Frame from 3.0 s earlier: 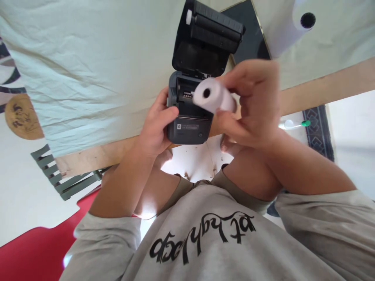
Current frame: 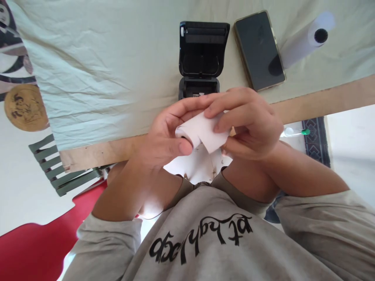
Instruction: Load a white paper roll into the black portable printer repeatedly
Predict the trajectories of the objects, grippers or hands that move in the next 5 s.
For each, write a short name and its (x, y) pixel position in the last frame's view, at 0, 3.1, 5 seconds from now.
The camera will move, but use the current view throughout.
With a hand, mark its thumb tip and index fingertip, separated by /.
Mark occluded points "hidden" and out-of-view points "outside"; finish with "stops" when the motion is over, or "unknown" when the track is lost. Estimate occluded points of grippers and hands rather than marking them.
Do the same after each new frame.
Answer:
black portable printer: (200, 72) hidden (210, 92)
thick white paper roll with small core: (202, 131) (211, 52) (210, 108)
right hand: (208, 136)/(213, 137) (212, 73)/(217, 57) (269, 77)/(270, 8)

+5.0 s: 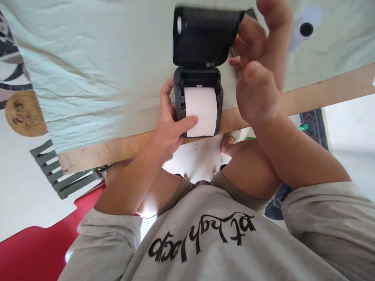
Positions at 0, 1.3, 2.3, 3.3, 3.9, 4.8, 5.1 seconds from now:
black portable printer: (198, 90) (198, 104) (203, 95) stops
thick white paper roll with small core: (200, 106) (201, 126) (206, 107) (355, 44) (326, 47) stops
thin white paper roll with wide black core: (301, 33) (301, 33) (301, 33) (301, 33) (301, 33) (289, 36) (326, 19)
left hand: (199, 116)/(176, 80) (169, 91)/(191, 94) (192, 101)/(196, 97) (191, 98)/(195, 98) (192, 98)/(194, 99) (192, 101)/(195, 98) (194, 101)/(196, 98)
right hand: (250, 72)/(249, 6) (208, 111)/(206, 66) (216, 82)/(225, 88) (372, 31)/outside (316, 61)/(365, 2) (278, 58)/(286, 22) (258, 59)/(270, 37)

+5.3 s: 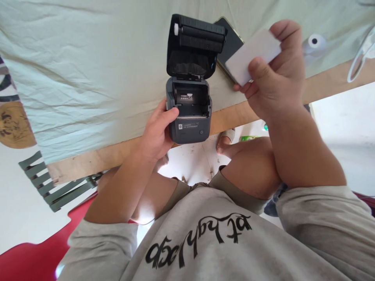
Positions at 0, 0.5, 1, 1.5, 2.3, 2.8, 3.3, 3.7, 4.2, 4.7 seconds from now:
black portable printer: (190, 97) (185, 98) (186, 95) (187, 93) (186, 96) (186, 96) (185, 105) stops
thin white paper roll with wide black core: (253, 58) (218, 89) (220, 89) (230, 84) (186, 101) (189, 113) (190, 129) (187, 134) (188, 127) (183, 127)
left hand: (179, 105)/(184, 102) (175, 104)/(179, 104) (177, 104)/(180, 100) (175, 105)/(181, 99) (177, 106)/(180, 100) (188, 122)/(178, 101) (185, 118)/(177, 100) (183, 111)/(180, 102) (160, 97)/(179, 99) (160, 91)/(177, 101)
right hand: (226, 75)/(241, 56) (221, 82)/(221, 70) (221, 80)/(220, 78) (225, 75)/(225, 66) (189, 103)/(196, 107) (217, 83)/(217, 47) (193, 108)/(188, 74) (187, 125)/(188, 75) (200, 109)/(188, 75) (198, 124)/(190, 71)

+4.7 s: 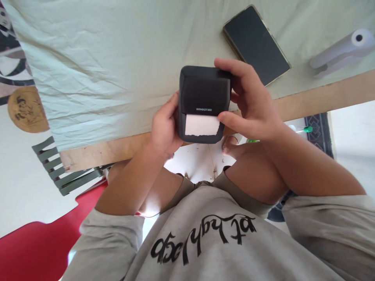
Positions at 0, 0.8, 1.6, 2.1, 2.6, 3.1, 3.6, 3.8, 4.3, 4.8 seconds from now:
black portable printer: (203, 104) (209, 93) (204, 90) (204, 90) (204, 91) (205, 90) (207, 92) stops
thick white paper roll with small core: (341, 51) (341, 51) (341, 51) (341, 51) (342, 47) outside (286, 80) (214, 97) (206, 101) (208, 112)
thin white paper roll with wide black core: (202, 125) (210, 108) (294, 45) (240, 77) (243, 80) stops
left hand: (179, 84)/(195, 96) (196, 98)/(201, 95) (187, 95)/(197, 95) (186, 94)/(197, 95) (187, 95)/(197, 94) (189, 94)/(197, 95) (189, 94)/(198, 95) (190, 96)/(197, 97) (191, 94)/(200, 96) (204, 121)/(195, 96)
right hand: (218, 123)/(216, 63) (222, 96)/(219, 93) (274, 60)/(277, 45) (230, 94)/(232, 68) (335, 55)/(369, 13) (349, 56)/outside (274, 103)/(296, 30) (224, 106)/(200, 88) (216, 101)/(206, 110) (245, 70)/(258, 17)

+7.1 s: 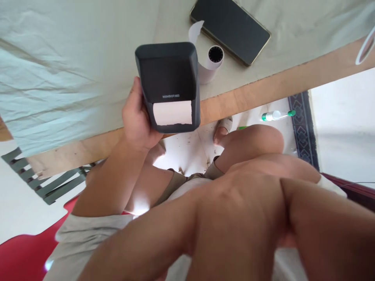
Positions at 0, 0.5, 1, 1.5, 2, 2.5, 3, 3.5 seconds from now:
black portable printer: (169, 86) (170, 87) (169, 88) (169, 90) (173, 78) (181, 80) (174, 74) (174, 74)
thick white paper roll with small core: (173, 112) (174, 115) (175, 116) (175, 117) (179, 89) (185, 96) (242, 61) (294, 28)

